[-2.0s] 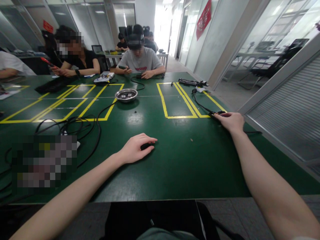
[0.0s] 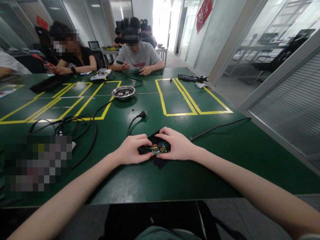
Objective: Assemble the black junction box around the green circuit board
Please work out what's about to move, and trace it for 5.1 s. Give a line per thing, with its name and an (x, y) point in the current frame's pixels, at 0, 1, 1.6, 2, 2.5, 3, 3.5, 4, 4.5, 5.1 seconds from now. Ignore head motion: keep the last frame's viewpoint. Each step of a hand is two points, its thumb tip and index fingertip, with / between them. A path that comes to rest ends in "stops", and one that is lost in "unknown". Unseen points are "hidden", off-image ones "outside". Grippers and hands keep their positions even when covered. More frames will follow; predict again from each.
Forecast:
green circuit board with power cord: (158, 149) (156, 141) (156, 141) (156, 140) (155, 140) (156, 139) (158, 145) (156, 137) (157, 139) (156, 141)
black junction box base: (161, 161) (158, 152) (158, 152) (158, 152) (158, 152) (158, 152) (160, 152) (157, 143) stops
black junction box lid: (157, 138) (155, 130) stops
left hand: (153, 153)/(151, 149) (149, 143)/(150, 139) (150, 143)/(150, 138) (151, 143)/(151, 138) (150, 142)/(151, 137) (144, 140)/(144, 140) (154, 161)/(150, 146) (149, 145)/(148, 136) (143, 140)/(143, 141) (144, 143)/(144, 142)
right hand: (157, 157)/(153, 139) (155, 148)/(154, 132) (155, 147)/(153, 134) (156, 147)/(154, 134) (155, 147)/(153, 133) (171, 139)/(171, 139) (166, 158)/(164, 143) (164, 136)/(164, 135) (169, 138)/(168, 139) (168, 141)/(169, 142)

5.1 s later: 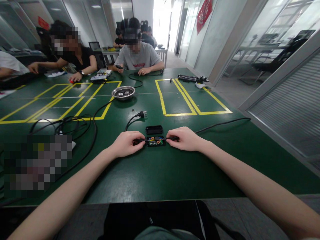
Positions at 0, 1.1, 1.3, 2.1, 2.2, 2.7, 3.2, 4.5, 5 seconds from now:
black junction box lid: (154, 130) (154, 128) (156, 129) (157, 134) (157, 135) (156, 140) (157, 140) stops
left hand: (143, 143)/(144, 142) (152, 149)/(152, 132) (152, 149)/(152, 134) (151, 148)/(151, 133) (150, 148)/(151, 135) (151, 148)/(151, 141) (151, 148)/(151, 140) (153, 148)/(151, 145) (157, 149)/(155, 141)
right hand: (167, 141)/(169, 143) (163, 136)/(156, 131) (162, 136)/(159, 137) (163, 137)/(157, 133) (163, 138)/(157, 135) (164, 146)/(158, 140) (163, 146)/(158, 141) (157, 150)/(158, 145) (158, 149)/(156, 142)

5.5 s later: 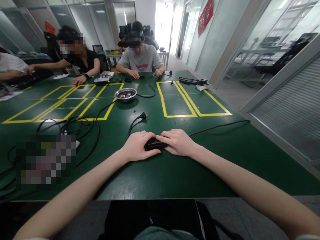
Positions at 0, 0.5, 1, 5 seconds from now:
left hand: (159, 150)/(154, 141) (156, 147)/(148, 141) (155, 144)/(150, 140) (150, 144)/(153, 138)

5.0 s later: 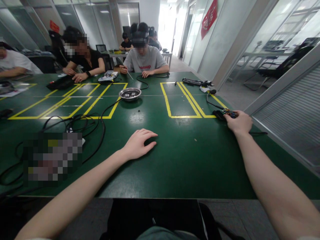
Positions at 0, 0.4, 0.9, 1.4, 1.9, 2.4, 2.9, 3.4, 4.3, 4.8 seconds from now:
green circuit board with power cord: hidden (213, 114) (167, 148) (165, 151) (162, 146) (161, 144) (161, 144) (161, 143) (164, 153) (163, 147)
black junction box base: hidden (204, 116) (167, 158) (165, 164) (164, 161) (164, 158) (165, 156) (164, 157) (164, 157) (164, 151)
black junction box lid: hidden hidden (164, 139) (161, 139) (159, 136) (158, 134) stops
left hand: (155, 143)/(158, 138) (155, 143)/(158, 139) (160, 152)/(161, 141) (159, 155)/(158, 150) (157, 152)/(156, 145) (156, 148)/(155, 143) (156, 148)/(155, 142) (156, 147)/(155, 142) (151, 155)/(147, 157) (151, 149)/(152, 147)

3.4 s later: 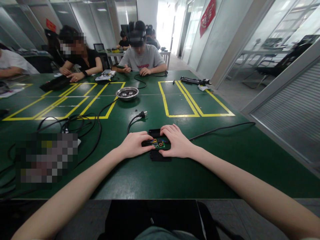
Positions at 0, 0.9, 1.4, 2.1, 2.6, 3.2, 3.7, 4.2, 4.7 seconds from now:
green circuit board with power cord: (158, 143) (160, 153) (160, 147) stops
black junction box base: (160, 156) (160, 156) (161, 151) stops
black junction box lid: (155, 133) (155, 133) (155, 133) (155, 133) (155, 133) (158, 133) (161, 135) (160, 136) (159, 137)
left hand: (153, 147)/(152, 142) (148, 155)/(144, 157) (148, 149)/(149, 147) (153, 147)/(151, 152) (152, 146)/(153, 146) (151, 145)/(153, 136) (152, 152)/(154, 140) (152, 152)/(156, 131) (152, 152)/(157, 133)
right hand: (160, 152)/(161, 139) (178, 154)/(182, 153) (172, 144)/(172, 147) (170, 142)/(170, 145) (169, 140)/(169, 144) (166, 136)/(160, 129) (168, 137)/(161, 130) (166, 137)/(161, 133) (165, 138)/(162, 136)

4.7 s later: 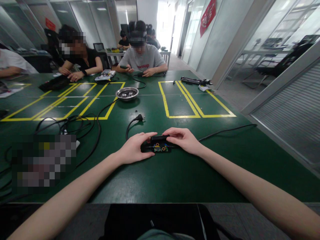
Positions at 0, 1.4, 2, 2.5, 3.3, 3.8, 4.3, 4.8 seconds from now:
black junction box base: (162, 151) (162, 149) (161, 149) (163, 151) (162, 149) (161, 150) (159, 146) (181, 120)
black junction box lid: (160, 139) (161, 143) (161, 145) (163, 147) (162, 145) (160, 145) (159, 142) (181, 116)
left hand: (152, 153)/(157, 134) (152, 151)/(155, 143) (153, 150)/(156, 145) (158, 153)/(158, 148) (162, 153)/(159, 144) (160, 149)/(155, 147) (159, 149)/(157, 143) (155, 145)/(159, 132)
right hand: (166, 140)/(163, 137) (169, 149)/(160, 142) (165, 150)/(162, 145) (162, 155)/(167, 149) (162, 152)/(160, 144) (163, 150)/(154, 141) (161, 150)/(157, 140) (180, 123)/(177, 114)

